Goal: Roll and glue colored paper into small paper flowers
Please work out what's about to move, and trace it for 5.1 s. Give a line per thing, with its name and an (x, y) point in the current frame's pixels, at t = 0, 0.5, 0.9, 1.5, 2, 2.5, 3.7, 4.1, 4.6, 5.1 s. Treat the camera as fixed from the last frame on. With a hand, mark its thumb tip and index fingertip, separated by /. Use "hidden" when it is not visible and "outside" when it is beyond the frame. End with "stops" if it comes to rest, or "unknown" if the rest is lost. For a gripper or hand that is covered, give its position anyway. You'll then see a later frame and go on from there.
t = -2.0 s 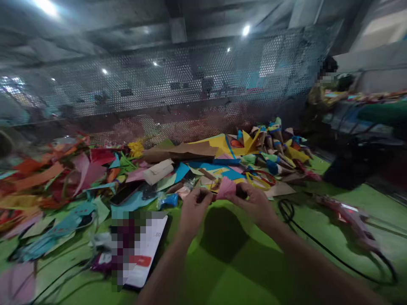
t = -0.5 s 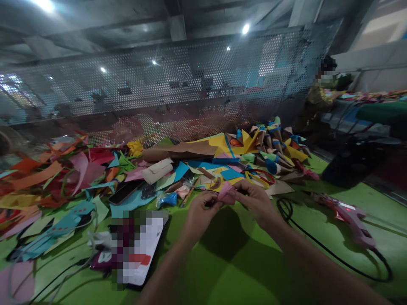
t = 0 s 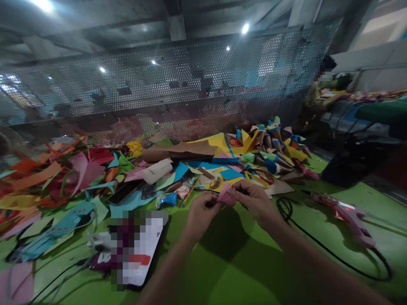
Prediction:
left hand: (222, 203)/(223, 204) (220, 204)/(223, 206) (219, 206)/(224, 206) (217, 209)/(222, 210) (217, 209)/(222, 209) (220, 203)/(221, 204) (220, 204)/(219, 206) (219, 199)/(217, 203) (223, 199)/(217, 193) (179, 182)/(178, 178)
right hand: (228, 189)/(232, 194) (228, 189)/(233, 194) (227, 189)/(233, 194) (228, 189)/(233, 193) (229, 189)/(235, 193) (229, 186)/(231, 190) (230, 188)/(232, 191) (221, 197)/(223, 193) (224, 196)/(226, 196) (225, 199)/(223, 200)

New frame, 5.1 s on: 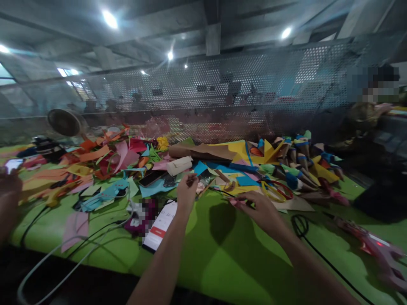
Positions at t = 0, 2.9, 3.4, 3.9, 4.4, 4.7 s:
brown paper cone: (191, 179) (209, 178) (228, 185) (231, 191) stops
left hand: (198, 178)/(197, 175) (209, 173)/(204, 170) (233, 193)/(228, 179) (236, 199)/(233, 189) (233, 201)/(235, 190) (232, 200)/(235, 193)

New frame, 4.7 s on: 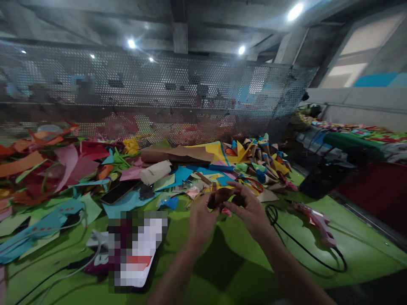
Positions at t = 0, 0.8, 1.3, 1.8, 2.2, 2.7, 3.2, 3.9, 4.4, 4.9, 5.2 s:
brown paper cone: (221, 197) (224, 201) (223, 204) (227, 203) (229, 205) (231, 208) (228, 204) (223, 197) (208, 206) (202, 209) (197, 212)
beige tissue roll: (155, 172) (155, 172) (155, 172) (155, 172) (155, 172) (155, 172) (155, 172) (155, 172) (155, 172) (150, 176) (153, 156)
left hand: (221, 204)/(223, 196) (229, 203)/(230, 204) (226, 198)/(229, 207) (228, 208)/(229, 212) (228, 212)/(228, 214) (235, 216)/(234, 220) (227, 200)/(234, 210) (230, 206)/(230, 199) (205, 215)/(205, 211) (210, 220)/(205, 206) (193, 202)/(183, 186)
right hand: (225, 201)/(226, 187) (231, 200)/(232, 201) (229, 203)/(226, 203) (233, 204)/(232, 205) (231, 207)/(227, 207) (234, 211)/(230, 213) (231, 211)/(230, 210) (244, 198)/(240, 193) (191, 175)/(184, 169) (146, 177)/(142, 169) (155, 169)/(152, 150)

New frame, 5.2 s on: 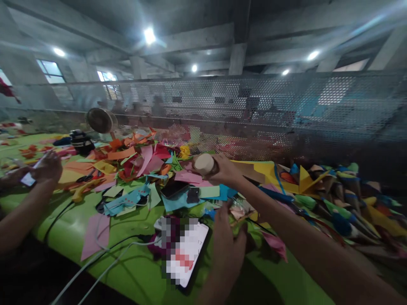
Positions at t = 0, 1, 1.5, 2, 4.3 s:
beige tissue roll: (205, 165) (239, 211) (260, 223) (255, 236) (254, 227)
crumpled beige tissue: hidden (299, 199) (290, 229) (280, 216) (284, 232)
left hand: (242, 224)/(232, 202) (234, 210)/(236, 207) (270, 230)/(251, 206) (251, 214)/(259, 215) (266, 215)/(256, 203)
right hand: (206, 178)/(206, 160) (298, 189)/(295, 184) (278, 217)/(277, 214) (306, 201)/(296, 193) (296, 199)/(298, 207)

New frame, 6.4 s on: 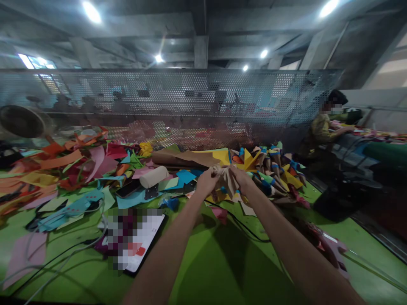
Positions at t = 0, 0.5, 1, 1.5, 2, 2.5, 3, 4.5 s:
crumpled beige tissue: (221, 181) (215, 192) (217, 205) (212, 188) stops
square beige tissue sheet: hidden (230, 172) (221, 186) (224, 221) (229, 257) (226, 258) stops
left hand: (218, 176)/(219, 178) (215, 170)/(212, 168) (214, 176)/(212, 174) (207, 210)/(202, 198) outside/(229, 277) outside/(224, 281) (220, 296)/(221, 281) (216, 274)/(218, 277)
right hand: (226, 164)/(223, 166) (236, 157)/(231, 158) (228, 185)/(228, 178) (238, 218)/(238, 200) (250, 264)/(242, 241) (250, 282)/(245, 278) (248, 269)/(249, 275) (247, 270)/(249, 277)

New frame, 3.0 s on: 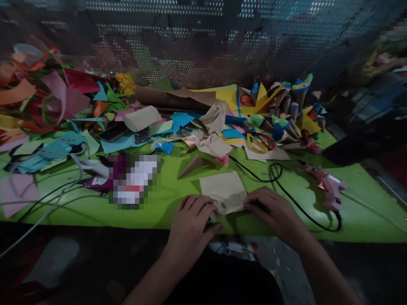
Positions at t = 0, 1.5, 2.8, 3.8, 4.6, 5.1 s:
left hand: (216, 221)/(218, 212) (214, 207)/(215, 209) (208, 203)/(215, 202) (206, 203)/(213, 201) (206, 202)/(216, 199) (211, 200)/(214, 201)
right hand: (246, 203)/(246, 207) (244, 204)/(245, 208) (243, 198)/(241, 200) (242, 199)/(235, 199) (240, 198)/(236, 200) (241, 197)/(239, 201)

